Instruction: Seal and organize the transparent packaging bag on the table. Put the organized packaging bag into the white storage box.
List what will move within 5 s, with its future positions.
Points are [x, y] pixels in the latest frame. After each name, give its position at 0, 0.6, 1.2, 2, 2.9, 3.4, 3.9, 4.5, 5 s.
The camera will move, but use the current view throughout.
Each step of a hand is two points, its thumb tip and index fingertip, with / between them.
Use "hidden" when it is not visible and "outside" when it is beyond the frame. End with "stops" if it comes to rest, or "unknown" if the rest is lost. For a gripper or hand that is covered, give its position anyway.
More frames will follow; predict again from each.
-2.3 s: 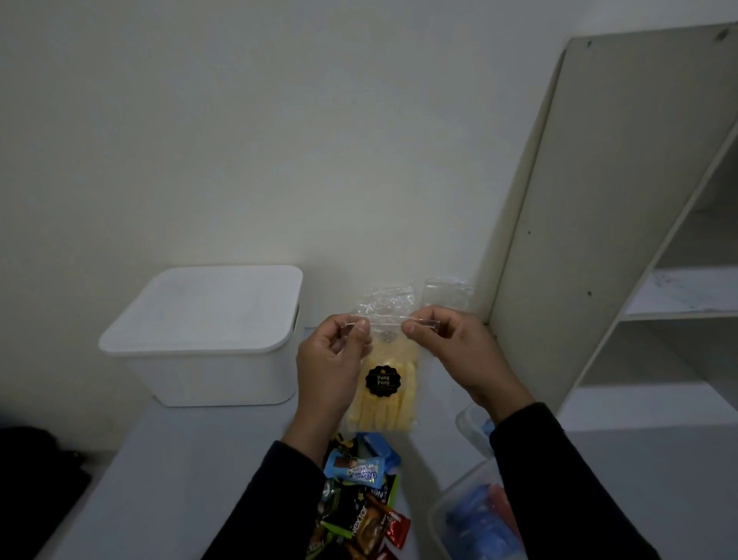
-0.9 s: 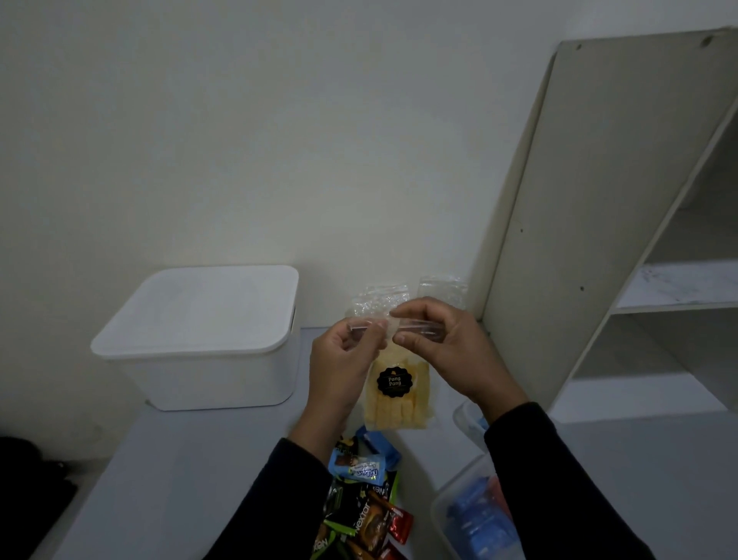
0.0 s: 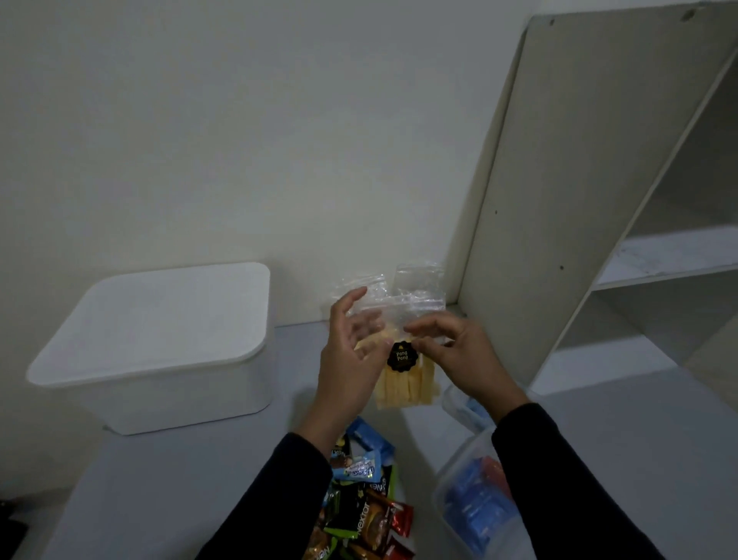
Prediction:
clear bag of upright yellow sticks: [405, 358] [426, 322] [422, 323] [419, 330] stops
white storage box lid: [161, 320] [161, 320] [161, 320] [161, 320] [204, 318] [211, 304] [184, 358] [206, 529] [221, 528]
left hand: [391, 338]/[370, 291] [412, 315]/[418, 294] [413, 308]/[413, 290] [308, 290]/[307, 298] [101, 349]/[82, 330] [91, 334]/[78, 310] outside outside outside
right hand: [410, 343]/[405, 330] [433, 310]/[430, 302] [433, 309]/[424, 296] [386, 285]/[408, 291] [219, 339]/[239, 305] [212, 326]/[234, 285] [181, 434]/[215, 359] outside/[244, 540] outside/[246, 546]

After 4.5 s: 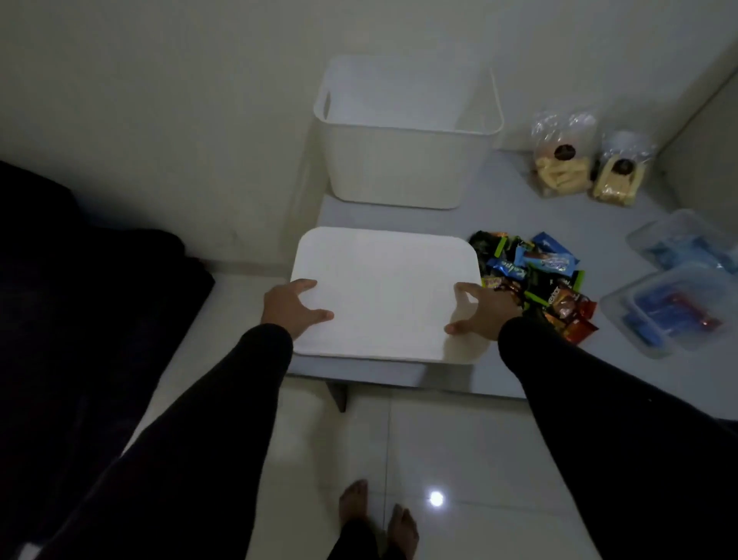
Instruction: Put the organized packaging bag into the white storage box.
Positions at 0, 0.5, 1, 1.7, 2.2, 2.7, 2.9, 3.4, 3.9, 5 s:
clear bag of upright yellow sticks: [622, 172] [622, 172] [622, 172] [622, 172] [622, 172] [626, 164] [615, 175] [624, 171] [658, 67] [434, 132]
clear bag of loose yellow snacks: [564, 158] [564, 158] [564, 158] [564, 158] [564, 158] [565, 159] [558, 166] [574, 156] [594, 48] [392, 124]
white storage box lid: [386, 293] [389, 299] [402, 303] stops
left hand: [335, 315]/[315, 284] [329, 319]/[311, 288] [311, 286]/[301, 289] [371, 131]/[365, 133] [532, 133]/[521, 137] [580, 164]/[564, 138] [568, 170]/[557, 142] [585, 152]/[579, 132] [589, 41]/[601, 8] [382, 110]/[391, 103]
right hand: [444, 329]/[461, 283] [437, 333]/[454, 292] [441, 282]/[455, 278] [490, 142]/[512, 132] [613, 146]/[628, 149] [635, 162]/[642, 142] [622, 171]/[627, 154] [636, 159]/[635, 143] [674, 49]/[682, 21] [448, 120]/[439, 106]

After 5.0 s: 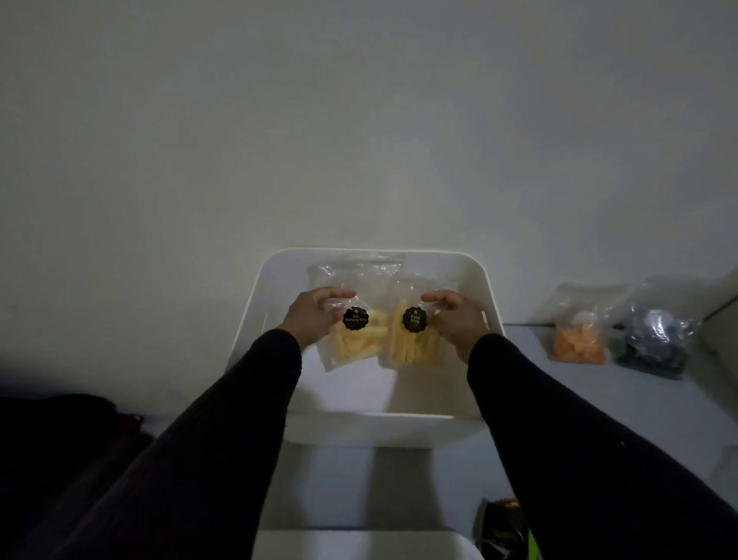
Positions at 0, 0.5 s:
clear bag of upright yellow sticks: [415, 326] [421, 339]
left hand: [341, 311]/[354, 297] [363, 325]/[372, 307]

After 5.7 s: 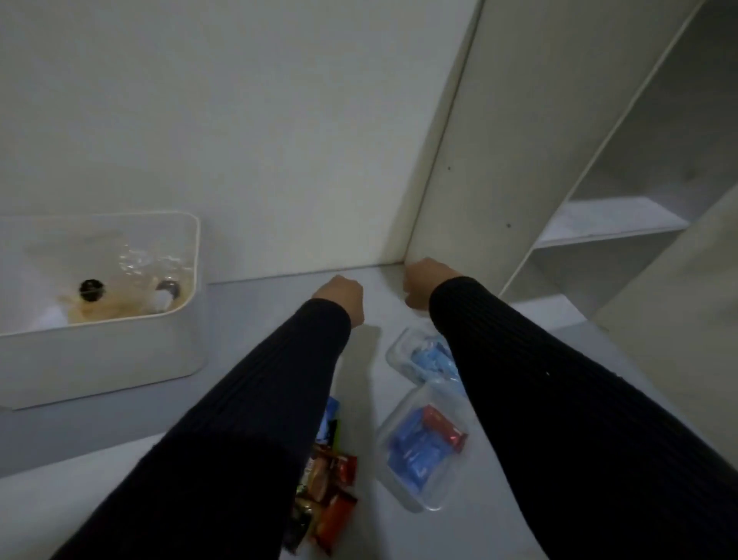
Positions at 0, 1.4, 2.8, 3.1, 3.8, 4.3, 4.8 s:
clear tub of light blue packets: [427, 358] [413, 337] [98, 217] [25, 268] [44, 310] [47, 314] [45, 306]
left hand: [355, 308]/[351, 299] [406, 326]/[394, 302] [65, 220]/[33, 143] outside [20, 315]/outside [28, 317]/outside outside
right hand: [414, 294]/[415, 291] [418, 329]/[437, 301] [100, 230]/[134, 146] [24, 278]/[57, 210] [41, 316]/[71, 263] [32, 315]/[64, 263] [73, 274]/[86, 271]

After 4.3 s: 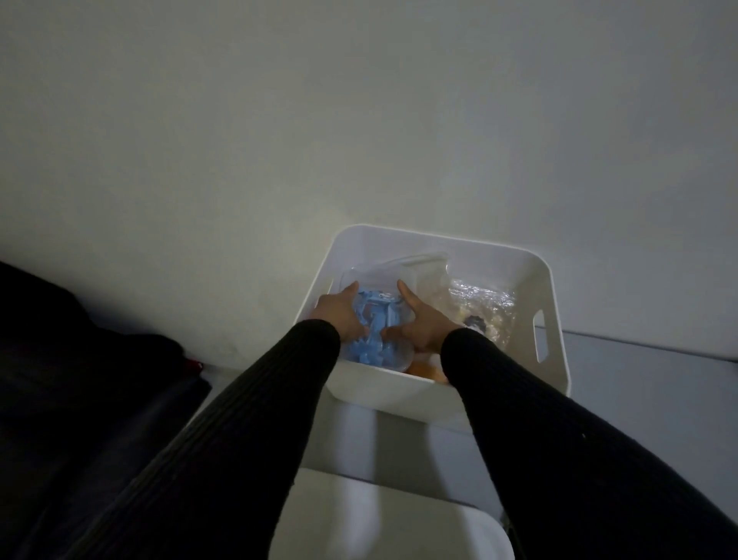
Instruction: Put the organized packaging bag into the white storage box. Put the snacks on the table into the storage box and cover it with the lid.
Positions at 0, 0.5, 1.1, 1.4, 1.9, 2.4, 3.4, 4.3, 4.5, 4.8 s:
clear tub of light blue packets: [376, 323] [375, 315] [374, 306] stops
large bunch of assorted snack packets: [529, 521] [529, 521] [529, 521] [529, 521] [537, 526] [565, 496] [679, 448] [477, 349] [488, 372] [488, 372]
left hand: [369, 328]/[351, 279] [392, 305]/[386, 297] outside/[594, 555] outside outside/[567, 518] outside/[609, 516] outside/[710, 498] [445, 333]/[441, 329] [450, 325]/[436, 328] [524, 346]/[502, 340]
right hand: [378, 332]/[400, 279] [461, 328]/[462, 322] outside/[678, 539] outside outside outside/[642, 533] outside [474, 372]/[488, 327] [500, 364]/[522, 365] [582, 384]/[600, 385]

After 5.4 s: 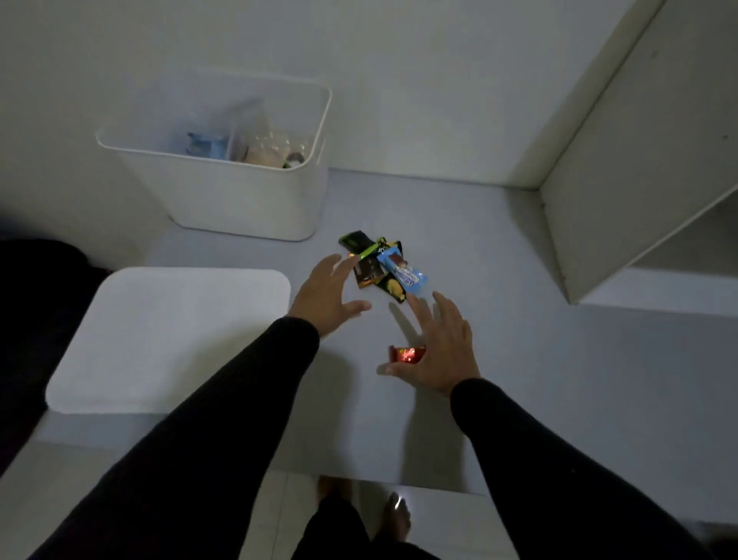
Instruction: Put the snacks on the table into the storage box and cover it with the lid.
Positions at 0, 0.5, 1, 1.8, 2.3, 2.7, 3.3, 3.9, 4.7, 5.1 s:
white storage box lid: [167, 338] [167, 338] [167, 338] [167, 338] [167, 338] [167, 338] [167, 338] [167, 338] [103, 396] outside
small bunch of black and brown snack packets: [363, 257] [365, 255] [363, 248] [377, 269] [296, 96] [249, 156] hidden hidden hidden hidden
small bunch of blue and red snack packets: [400, 270] [394, 266] [393, 259] [419, 289] [346, 113] [278, 140] hidden hidden hidden hidden
left hand: [367, 304]/[353, 256] [373, 289]/[369, 236] [370, 265]/[366, 245] [366, 271]/[368, 270] [273, 103]/[282, 96] [239, 142]/[242, 121] [214, 132]/[206, 138] [126, 366]/[108, 332] [66, 440]/[44, 392] outside
right hand: [380, 368]/[411, 292] [372, 308]/[386, 247] [371, 277]/[386, 245] [425, 291]/[424, 283] [345, 121]/[346, 103] [256, 141]/[268, 127] [251, 140]/[259, 137] [225, 376]/[258, 335] [188, 430]/[241, 375] [131, 361]/[170, 291]

